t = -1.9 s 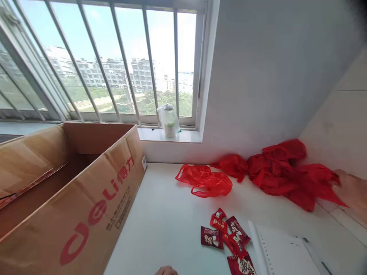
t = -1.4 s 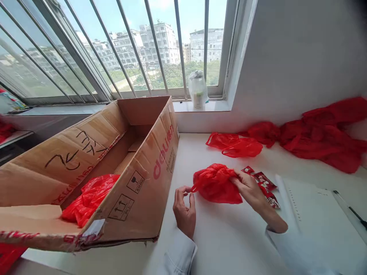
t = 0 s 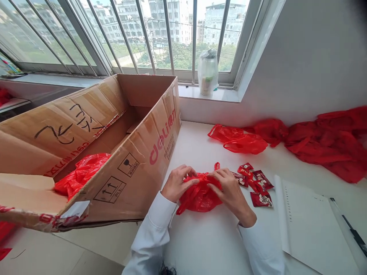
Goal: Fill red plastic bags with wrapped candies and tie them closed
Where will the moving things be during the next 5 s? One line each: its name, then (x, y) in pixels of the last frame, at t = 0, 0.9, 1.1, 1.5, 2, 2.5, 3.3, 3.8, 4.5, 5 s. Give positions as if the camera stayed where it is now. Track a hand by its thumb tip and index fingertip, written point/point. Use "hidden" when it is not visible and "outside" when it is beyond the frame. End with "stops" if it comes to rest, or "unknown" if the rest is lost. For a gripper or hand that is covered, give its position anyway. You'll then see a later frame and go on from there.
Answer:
red plastic bag of candies: (201, 194) (206, 193) (207, 192) (208, 189) (220, 194) (207, 199) (199, 200) (199, 182) (198, 191) (199, 192)
left hand: (199, 179)/(198, 180) (200, 180)/(203, 178) (198, 171)/(198, 174) (191, 175)/(180, 160) (200, 184)/(202, 187) (184, 234)/(195, 231) (215, 216)/(218, 223) (179, 200)/(182, 190) (184, 203)/(184, 177) (193, 194)/(190, 183)
right hand: (209, 182)/(207, 178) (214, 183)/(210, 175) (218, 176)/(214, 177) (235, 185)/(236, 180) (246, 194)/(248, 193) (268, 212)/(275, 215) (217, 221)/(208, 192) (216, 197)/(220, 179) (214, 197)/(211, 180) (209, 188)/(205, 182)

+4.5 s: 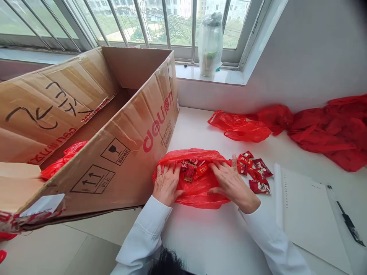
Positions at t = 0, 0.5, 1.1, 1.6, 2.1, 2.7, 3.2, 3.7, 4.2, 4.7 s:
red plastic bag of candies: (195, 179) (196, 180) (201, 177) (204, 175) (204, 170) (194, 168) (195, 168) (201, 178) (204, 175) (204, 173)
left hand: (180, 190)/(181, 165) (190, 182)/(187, 171) (192, 181)/(193, 169) (187, 173)/(192, 170) (190, 175)/(193, 167) (193, 176)/(194, 173) (194, 178)/(195, 173) (192, 183)/(194, 178) (194, 182)/(196, 173) (191, 174)/(192, 153)
right hand: (211, 184)/(208, 168) (206, 176)/(202, 170) (222, 168)/(217, 165) (230, 169)/(224, 164) (222, 169)/(219, 167) (222, 163)/(212, 159) (229, 163)/(216, 162) (225, 179)/(228, 181) (233, 177)/(231, 174) (224, 169)/(223, 171)

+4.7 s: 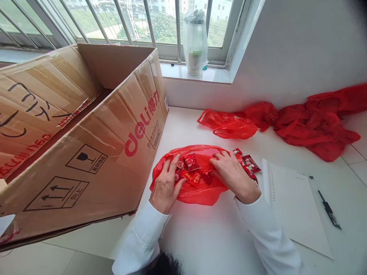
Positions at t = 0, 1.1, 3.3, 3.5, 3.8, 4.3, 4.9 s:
red plastic bag of candies: (194, 175) (185, 174) (186, 181) (187, 177) (183, 176) (188, 179) (191, 182)
right hand: (214, 169)/(213, 171) (212, 167)/(207, 171) (207, 165)/(204, 165) (196, 178)/(194, 183) (193, 173)/(192, 177) (199, 175)/(198, 178) (200, 175)/(195, 179)

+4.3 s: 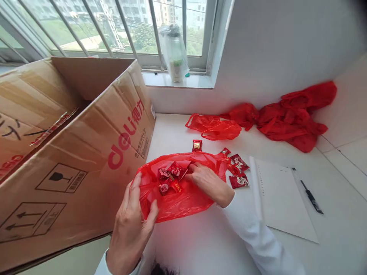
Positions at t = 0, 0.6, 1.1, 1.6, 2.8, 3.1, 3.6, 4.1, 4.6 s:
red plastic bag of candies: (179, 187) (181, 191) (180, 191) (178, 186) (183, 189) (184, 189) (176, 193) (186, 199) (182, 191)
long bright red candy: (234, 170) (234, 170) (234, 170) (234, 170) (190, 190) (178, 195) hidden hidden hidden
small dark red candy: (225, 152) (225, 152) (225, 152) (225, 152) (227, 151) (220, 157) hidden hidden hidden
right hand: (190, 181)/(189, 185) (190, 182)/(186, 186) (206, 164)/(205, 162) (233, 148)/(232, 149) (227, 152)/(223, 150) (220, 158)/(216, 150) (216, 173)/(206, 174) (216, 165)/(211, 155) (227, 143)/(215, 138)

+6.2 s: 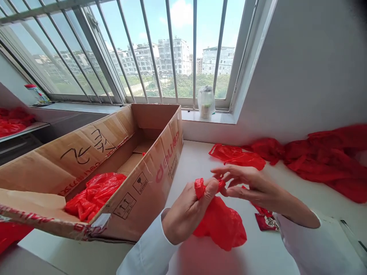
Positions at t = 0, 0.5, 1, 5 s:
red plastic bag of candies: (221, 222) (217, 211) (223, 221) hidden
left hand: (216, 182)/(229, 201) (222, 182)/(219, 188) (217, 203)/(223, 217) unknown
right hand: (228, 188)/(216, 175) (239, 190)/(238, 192) (224, 183)/(208, 181) unknown

